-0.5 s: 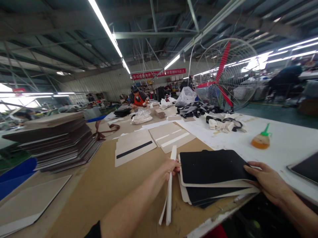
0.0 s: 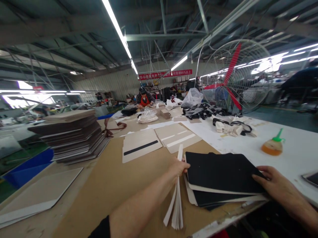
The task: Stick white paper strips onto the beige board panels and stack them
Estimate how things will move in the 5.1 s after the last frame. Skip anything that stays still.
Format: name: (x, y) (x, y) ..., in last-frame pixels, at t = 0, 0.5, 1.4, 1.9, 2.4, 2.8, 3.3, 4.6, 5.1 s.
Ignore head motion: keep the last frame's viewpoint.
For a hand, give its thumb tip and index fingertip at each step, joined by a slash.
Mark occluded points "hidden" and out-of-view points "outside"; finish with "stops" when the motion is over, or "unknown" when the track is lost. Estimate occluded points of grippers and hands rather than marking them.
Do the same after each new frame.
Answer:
bundle of white paper strips: (177, 185) (126, 195) (115, 182) outside outside outside outside outside outside
black-backed board panel: (223, 172) (216, 179) (210, 174) stops
beige panel with black stripe: (141, 144) (141, 144) (140, 147) (130, 189) (132, 218) stops
white paper strip: hidden hidden hidden hidden hidden hidden outside (136, 198) (129, 197)
left hand: (189, 161)/(187, 162) (142, 169)/(141, 171) (128, 163)/(127, 163) (87, 232)/(100, 222) outside outside outside outside/(91, 237) outside
right hand: (254, 175)/(257, 170) (211, 169)/(210, 163) (157, 153)/(159, 150) (156, 207)/(159, 191) outside outside/(110, 229) outside (103, 204)/(105, 203) (98, 211)/(98, 213)

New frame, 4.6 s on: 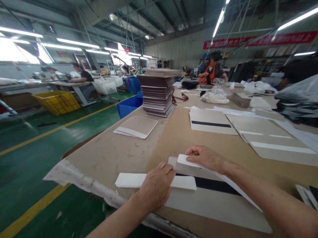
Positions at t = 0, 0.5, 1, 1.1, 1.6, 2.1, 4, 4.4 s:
bundle of white paper strips: (156, 181) (157, 182) (156, 180) (155, 180) (152, 180) (151, 180) hidden (158, 162)
beige panel with black stripe: (211, 192) (211, 192) (211, 192) (211, 192) (211, 192) (211, 192) (299, 198) outside
white paper strip: (219, 176) (206, 168) (205, 167) (204, 167) (202, 167) (200, 168) (277, 162) outside
right hand: (188, 160)/(187, 160) (179, 161)/(177, 162) (178, 161)/(176, 161) (183, 161)/(180, 158) (231, 168)/(232, 168) (231, 168)/(234, 168) outside outside

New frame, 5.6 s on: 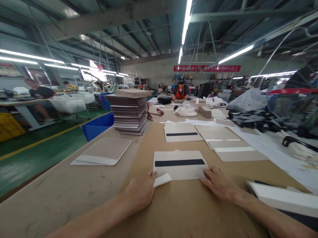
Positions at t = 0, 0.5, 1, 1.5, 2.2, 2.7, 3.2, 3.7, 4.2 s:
bundle of white paper strips: (149, 186) outside outside outside (120, 222) (121, 222) (121, 220) (115, 220) (114, 220)
beige panel with black stripe: (180, 165) (181, 217) stops
white paper strip: hidden hidden hidden outside (194, 205) (178, 188) (179, 188) (177, 189) (176, 188)
left hand: (152, 187)/(157, 177) outside outside outside (137, 217)/(145, 209) (136, 221)/(145, 208) (136, 220)/(143, 210) (133, 218)/(144, 207) (133, 216)/(145, 204)
right hand: (203, 178)/(204, 176) outside outside/(179, 222) outside (160, 186)/(160, 185) (151, 187)/(150, 187) (151, 187)/(149, 188) (203, 187)/(204, 186) (204, 184)/(207, 184)

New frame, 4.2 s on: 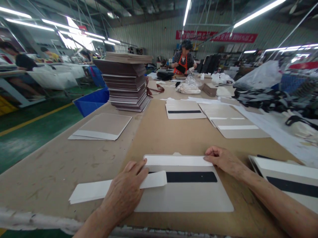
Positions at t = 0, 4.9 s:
bundle of white paper strips: (119, 187) outside
beige panel with black stripe: (184, 110) (182, 177)
left hand: (137, 184)/(148, 174) (150, 217)/(150, 222)
right hand: (205, 157)/(208, 157) (223, 221)/(210, 213)

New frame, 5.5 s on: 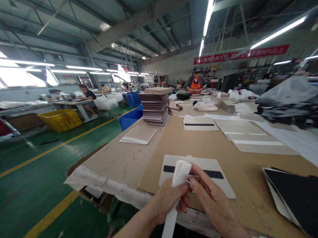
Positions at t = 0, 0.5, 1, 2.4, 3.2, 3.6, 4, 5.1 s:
bundle of white paper strips: (175, 202) (177, 204) (145, 185) (153, 173) (150, 171) (149, 171) (151, 169) (148, 168)
beige panel with black stripe: (195, 175) (195, 175) (195, 175) (195, 175) (195, 175) (195, 175) (195, 175) (188, 174)
white paper strip: hidden (184, 184) hidden (193, 162) (191, 160) (190, 160) (187, 160) (188, 158)
left hand: (191, 182)/(193, 192) (194, 186)/(194, 203) (161, 183)/(163, 185) (162, 174)/(168, 167) (160, 172)/(168, 168) (159, 173)/(168, 167) (161, 168)/(170, 160) (162, 167)/(168, 161)
right hand: (192, 179)/(189, 165) (189, 184)/(186, 190) unknown

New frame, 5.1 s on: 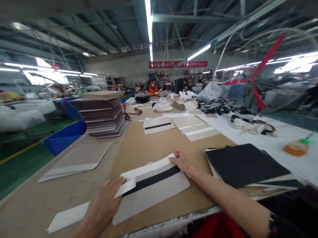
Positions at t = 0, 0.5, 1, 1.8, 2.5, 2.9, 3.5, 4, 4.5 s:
bundle of white paper strips: (95, 206) (107, 182) (116, 165) (135, 141) (136, 141) (135, 141) (128, 150) (122, 163) outside
beige panel with black stripe: (152, 185) (217, 155) (229, 162) stops
bunch of beige striped panels: (158, 125) (158, 125) (158, 125) (159, 126) (158, 127) (157, 128) (155, 133) (153, 140) (155, 181)
white paper strip: (150, 167) (206, 141) (222, 150) stops
right hand: (171, 160)/(173, 153) (230, 135)/(227, 127) (199, 131)/(197, 127) (169, 122)/(170, 121) unknown

